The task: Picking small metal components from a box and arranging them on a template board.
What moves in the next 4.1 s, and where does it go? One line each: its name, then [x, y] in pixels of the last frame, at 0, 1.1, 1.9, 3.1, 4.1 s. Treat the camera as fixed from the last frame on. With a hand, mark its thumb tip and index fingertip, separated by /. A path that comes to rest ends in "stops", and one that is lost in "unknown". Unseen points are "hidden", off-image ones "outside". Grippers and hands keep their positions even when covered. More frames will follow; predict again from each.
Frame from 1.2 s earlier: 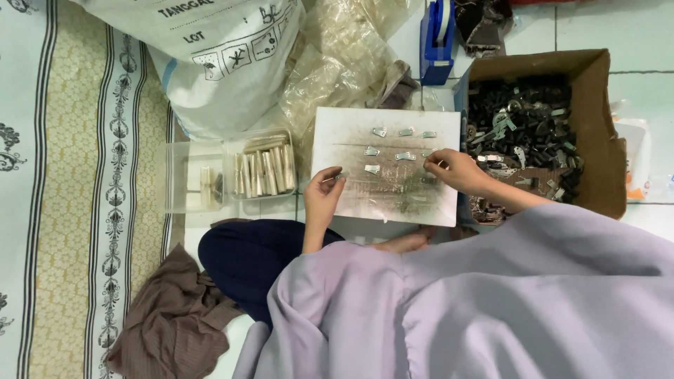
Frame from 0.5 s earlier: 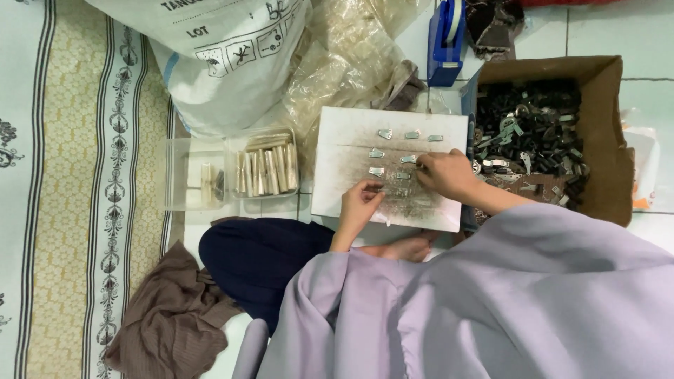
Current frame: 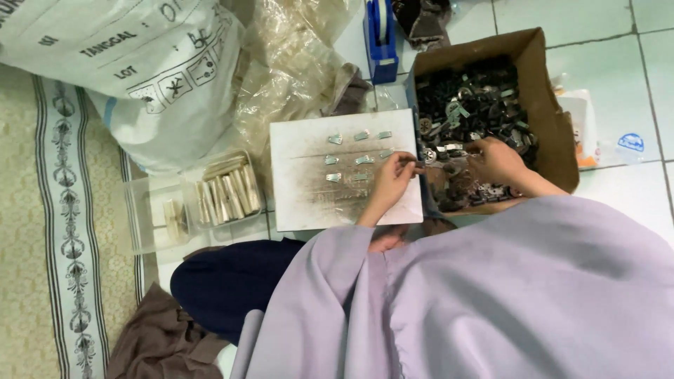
small silver metal piece: hidden hidden [466, 144] [386, 196] [389, 200]
left hand: [413, 163]/[416, 155] [443, 164]/[444, 159] [449, 146]/[453, 142] [378, 194]/[375, 189] [387, 206]/[386, 196]
right hand: [470, 160]/[470, 149] [456, 142]/[456, 139] [472, 152]/[469, 151] [390, 198]/[387, 194] [396, 205]/[399, 196]

